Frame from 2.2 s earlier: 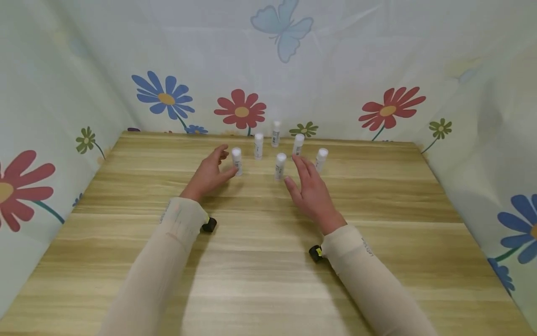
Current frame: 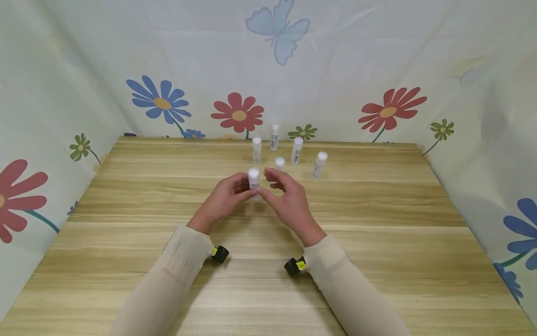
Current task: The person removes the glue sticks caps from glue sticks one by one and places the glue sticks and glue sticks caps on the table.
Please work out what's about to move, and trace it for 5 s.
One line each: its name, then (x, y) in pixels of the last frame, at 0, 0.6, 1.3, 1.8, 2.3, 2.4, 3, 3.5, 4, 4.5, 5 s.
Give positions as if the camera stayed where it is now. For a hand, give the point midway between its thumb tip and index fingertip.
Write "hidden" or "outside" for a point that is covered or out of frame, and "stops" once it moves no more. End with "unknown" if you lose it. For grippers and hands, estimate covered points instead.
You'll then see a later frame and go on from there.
white glue stick: (254, 185) (268, 196) (272, 201) (272, 202) (272, 205) (271, 205) (250, 192) (227, 182) (224, 181) stops
translucent glue stick cap: (253, 174) (267, 184) (275, 191) (274, 192) (277, 189) (278, 189) (295, 183) (312, 189) (315, 195) stops
left hand: (263, 185) (275, 195) (281, 200) (280, 202) (280, 206) (279, 205) (258, 191) (236, 181) (232, 181) stops
right hand: (265, 179) (271, 185) (276, 191) (275, 192) (279, 190) (280, 189) (296, 182) (313, 187) (316, 194) stops

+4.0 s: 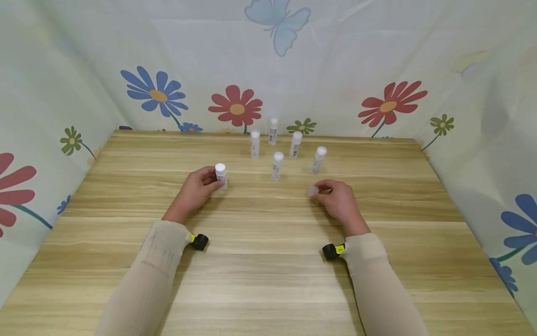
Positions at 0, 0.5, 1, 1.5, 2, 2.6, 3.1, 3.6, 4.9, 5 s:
left hand: (229, 176) (228, 176) (228, 175) (225, 163) (235, 156) (258, 153) (269, 159) (276, 163) (283, 167) (283, 168)
right hand: (315, 190) (316, 190) (315, 191) (315, 183) (308, 178) (297, 168) (288, 165) (287, 162) (279, 158) (279, 158)

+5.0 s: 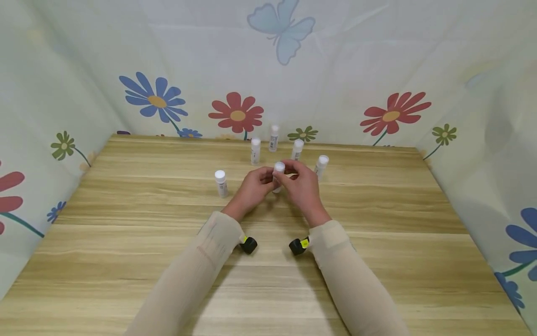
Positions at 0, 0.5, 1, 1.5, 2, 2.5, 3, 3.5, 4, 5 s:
white glue stick: (278, 179) (277, 183) (273, 190) (270, 202) (272, 212) (271, 216) (263, 212) (244, 205) (220, 202) (214, 202)
translucent glue stick cap: (279, 167) (279, 169) (274, 178) (271, 190) (274, 197) (275, 203) (286, 196) (305, 197) (317, 209) (321, 216)
left hand: (284, 176) (285, 179) (282, 189) (280, 200) (283, 209) (279, 219) (271, 213) (253, 205) (230, 200) (224, 201)
right hand: (281, 166) (280, 169) (276, 180) (274, 191) (276, 200) (277, 204) (288, 197) (307, 196) (320, 207) (324, 215)

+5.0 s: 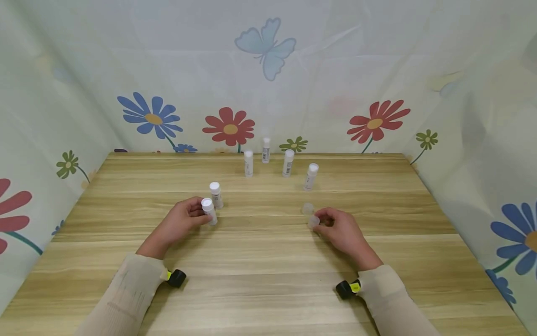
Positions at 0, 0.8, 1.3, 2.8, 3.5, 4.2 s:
left hand: (218, 210) (219, 210) (216, 198) (252, 172) (252, 167) (249, 163)
right hand: (317, 220) (317, 220) (316, 213) (277, 178) (267, 169) (261, 162)

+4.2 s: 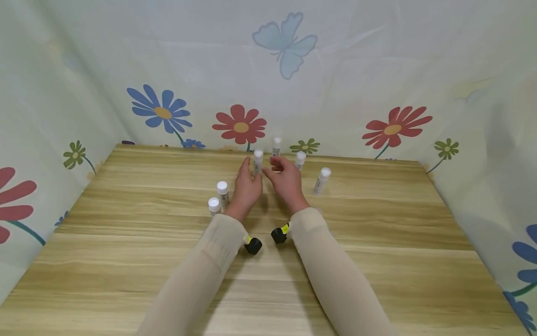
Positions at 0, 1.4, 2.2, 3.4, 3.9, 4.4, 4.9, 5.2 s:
white glue stick: (258, 164) (259, 167) (269, 180) (270, 208) (271, 213) (272, 215) (266, 212) (255, 210)
translucent glue stick cap: (258, 153) (260, 157) (271, 169) (272, 196) (273, 201) (276, 203) (287, 194) (295, 205)
left hand: (258, 164) (264, 161) (275, 173) (278, 201) (279, 205) (281, 209) (273, 205) (262, 205)
right hand: (271, 163) (263, 156) (273, 167) (275, 196) (276, 202) (279, 202) (290, 194) (298, 205)

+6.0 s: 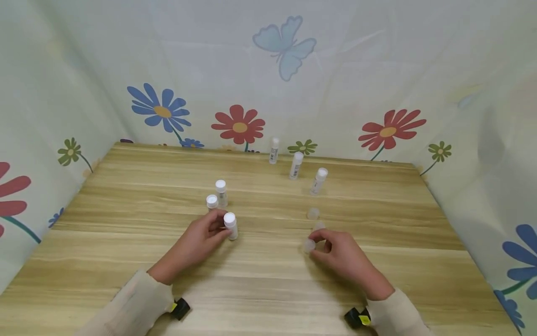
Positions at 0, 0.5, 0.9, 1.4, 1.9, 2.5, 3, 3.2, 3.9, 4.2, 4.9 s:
left hand: (238, 223) (238, 226) (238, 226) (238, 222) (245, 211) (270, 203) (288, 204) (294, 202) (304, 197) (306, 194) (310, 184)
right hand: (312, 243) (313, 244) (313, 244) (313, 243) (314, 240) (318, 221) (325, 206) (325, 200) (328, 188) (328, 184) (324, 178)

